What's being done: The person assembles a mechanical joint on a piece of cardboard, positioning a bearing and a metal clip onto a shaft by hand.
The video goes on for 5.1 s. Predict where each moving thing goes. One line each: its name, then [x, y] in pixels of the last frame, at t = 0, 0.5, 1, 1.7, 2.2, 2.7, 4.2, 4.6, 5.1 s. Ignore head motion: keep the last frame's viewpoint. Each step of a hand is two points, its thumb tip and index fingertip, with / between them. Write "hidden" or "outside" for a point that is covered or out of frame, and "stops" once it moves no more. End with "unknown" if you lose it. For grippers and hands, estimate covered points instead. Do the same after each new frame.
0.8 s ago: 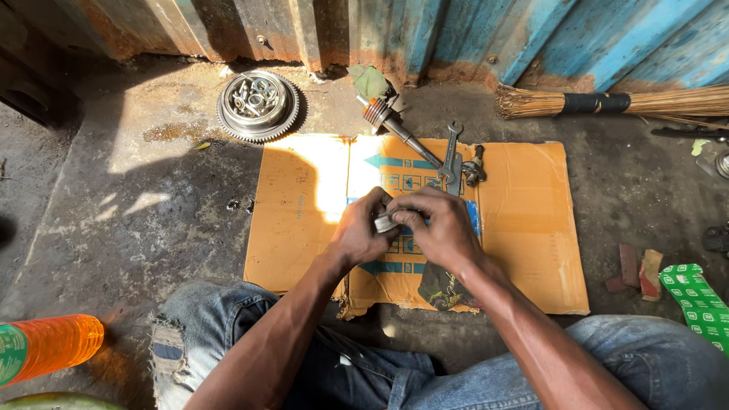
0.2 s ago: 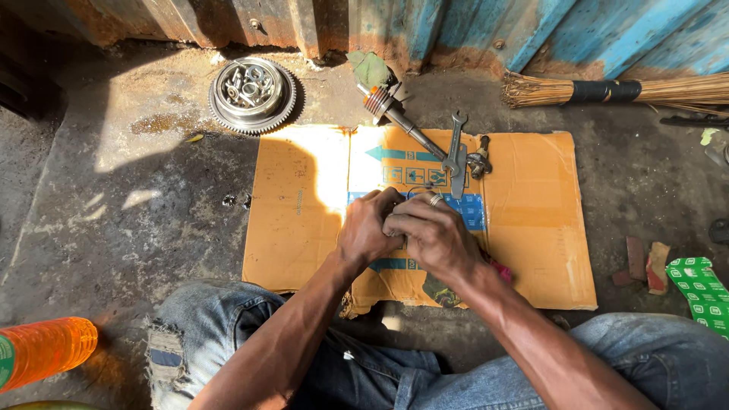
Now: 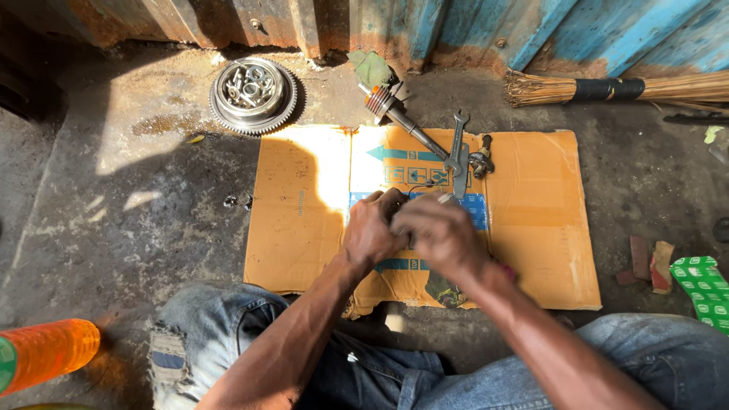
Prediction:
small silver metal housing: [402, 215] [408, 212] [400, 219] [395, 222] [400, 214] [400, 225] [422, 230] [416, 219] [419, 218]
left hand: [407, 230]/[405, 204] [412, 230]/[400, 191] [395, 226]/[388, 204] [384, 228]/[386, 200] [399, 227]/[390, 178] [394, 232]/[398, 186] [412, 249]/[412, 215] [416, 235]/[408, 209] [421, 235]/[422, 201]
right hand: [422, 216]/[402, 218] [446, 190]/[434, 185] [433, 209]/[411, 210] [429, 210]/[406, 217] [440, 209]/[416, 196] [432, 223]/[405, 217] [453, 248]/[439, 239] [451, 225]/[430, 219] [458, 205]/[443, 202]

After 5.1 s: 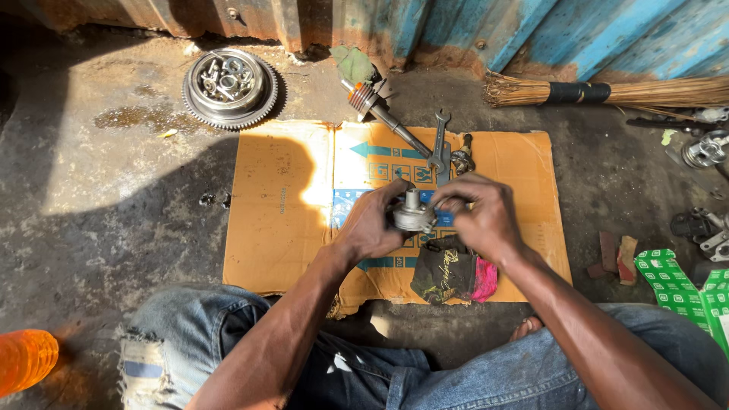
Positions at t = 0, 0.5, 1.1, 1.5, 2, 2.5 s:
left hand: [415, 231]/[416, 197] [396, 239]/[408, 204] [393, 236]/[405, 203] [401, 234]/[406, 201] stops
right hand: [451, 201]/[437, 198] [441, 203]/[425, 195] [441, 194]/[429, 193] [431, 196]/[424, 194] [422, 218]/[407, 218] [454, 184]/[442, 179]

